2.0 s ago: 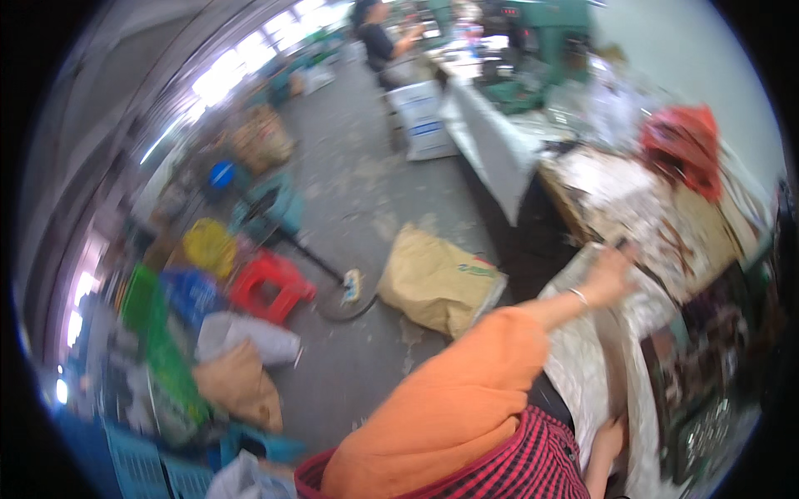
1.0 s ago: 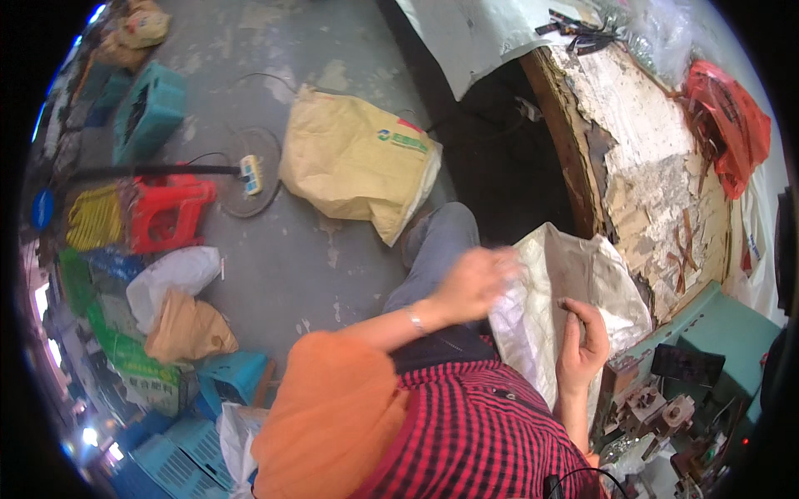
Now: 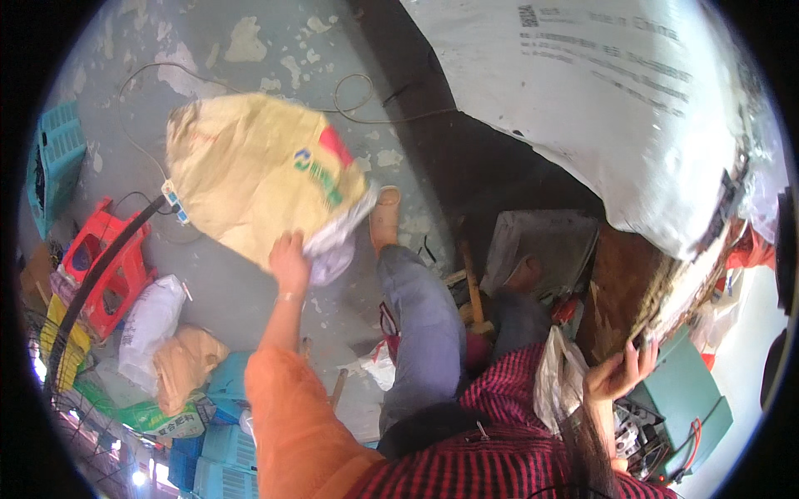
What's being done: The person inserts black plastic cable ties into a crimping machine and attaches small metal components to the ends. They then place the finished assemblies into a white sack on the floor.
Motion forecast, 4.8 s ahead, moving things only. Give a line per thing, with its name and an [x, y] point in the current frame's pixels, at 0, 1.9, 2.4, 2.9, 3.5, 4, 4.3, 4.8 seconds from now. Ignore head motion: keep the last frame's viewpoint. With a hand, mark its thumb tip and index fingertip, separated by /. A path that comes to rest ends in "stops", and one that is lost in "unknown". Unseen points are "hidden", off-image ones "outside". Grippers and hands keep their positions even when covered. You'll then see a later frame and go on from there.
yellow printed sack: [265, 177] hidden hidden hidden [279, 381] stops
single curved black plastic strip: hidden [405, 89] [400, 84] [461, 297] outside [653, 357] [525, 442] [573, 429]
left hand: [301, 255]/[301, 239] [382, 102]/[379, 95] [391, 101]/[387, 95] [468, 307]/[474, 294] outside [624, 367]/[598, 360] [521, 445]/[515, 439] [567, 430]/[572, 425]

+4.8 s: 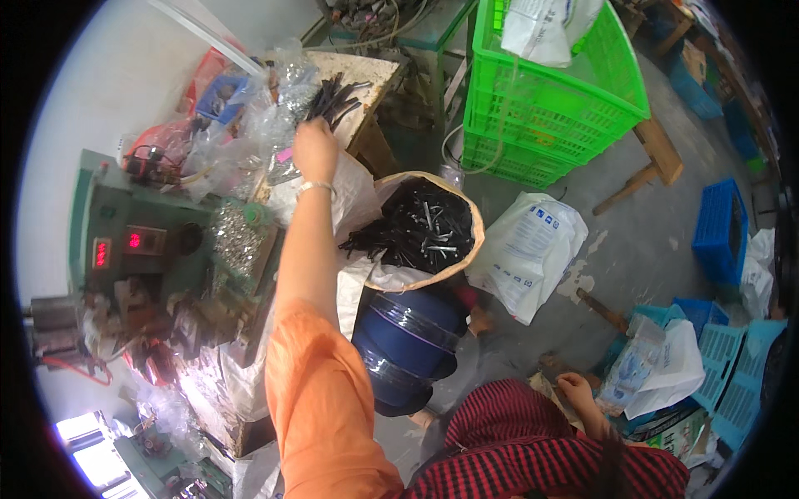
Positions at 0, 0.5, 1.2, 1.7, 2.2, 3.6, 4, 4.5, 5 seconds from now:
wooden stool with taped blue cushion: [406, 343] [406, 343] [407, 378] [414, 475] [414, 472] [388, 451] stops
small bunch of black plastic strips: [392, 334] [392, 334] [392, 334] [392, 334] [392, 334] [422, 326] [412, 329] stops
large bunch of black plastic strips: hidden hidden hidden [431, 276] [431, 276] [434, 271] [430, 274] [406, 273] [417, 275]
left hand: [326, 126]/[319, 125] [357, 391]/[349, 389] [368, 426]/[374, 416] outside [449, 478]/[449, 475] [433, 322]/[423, 325] [418, 326]/[415, 326] [423, 330]/[418, 333] [412, 323]/[416, 322]
right hand: [559, 381]/[557, 381] [478, 285]/[481, 283] [442, 307]/[440, 311] [398, 438]/[403, 438] [400, 363]/[391, 350] [434, 286]/[434, 259] [437, 284]/[436, 274] [400, 279]/[406, 267] [418, 283]/[421, 276]

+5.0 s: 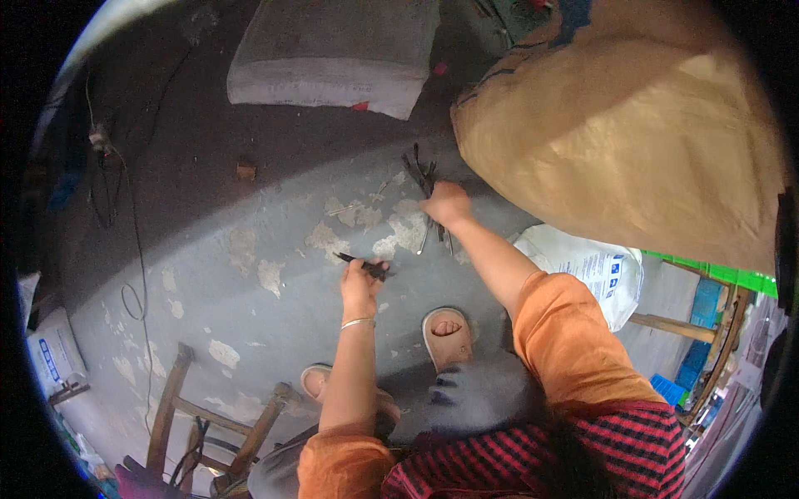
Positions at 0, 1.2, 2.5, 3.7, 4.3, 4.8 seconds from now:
brown white-lined sack of black parts: [624, 137] [512, 139] [489, 158] [741, 418] [658, 491] [694, 410]
left hand: [359, 259]/[368, 262] outside/[620, 62] [683, 44]/[661, 45] unknown
right hand: [423, 203]/[435, 196] [772, 219]/[772, 203] [697, 287]/[687, 300] unknown

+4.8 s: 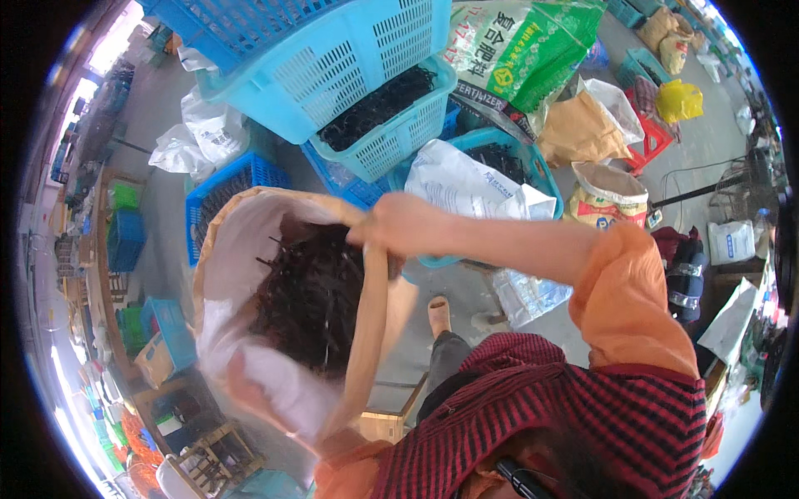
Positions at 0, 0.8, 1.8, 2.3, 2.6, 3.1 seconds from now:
brown white-lined sack of black parts: [302, 312] [371, 232] hidden hidden hidden hidden
left hand: [245, 339]/[234, 326] [383, 273]/[383, 279] [651, 277]/[650, 279] [694, 315]/[694, 315] [706, 398]/[702, 399] [687, 456]/[684, 456]
right hand: [358, 244]/[387, 251] [561, 318]/[563, 319] [574, 459]/[572, 460] [624, 435]/[622, 433] [575, 430]/[570, 431] [605, 469]/[604, 466]

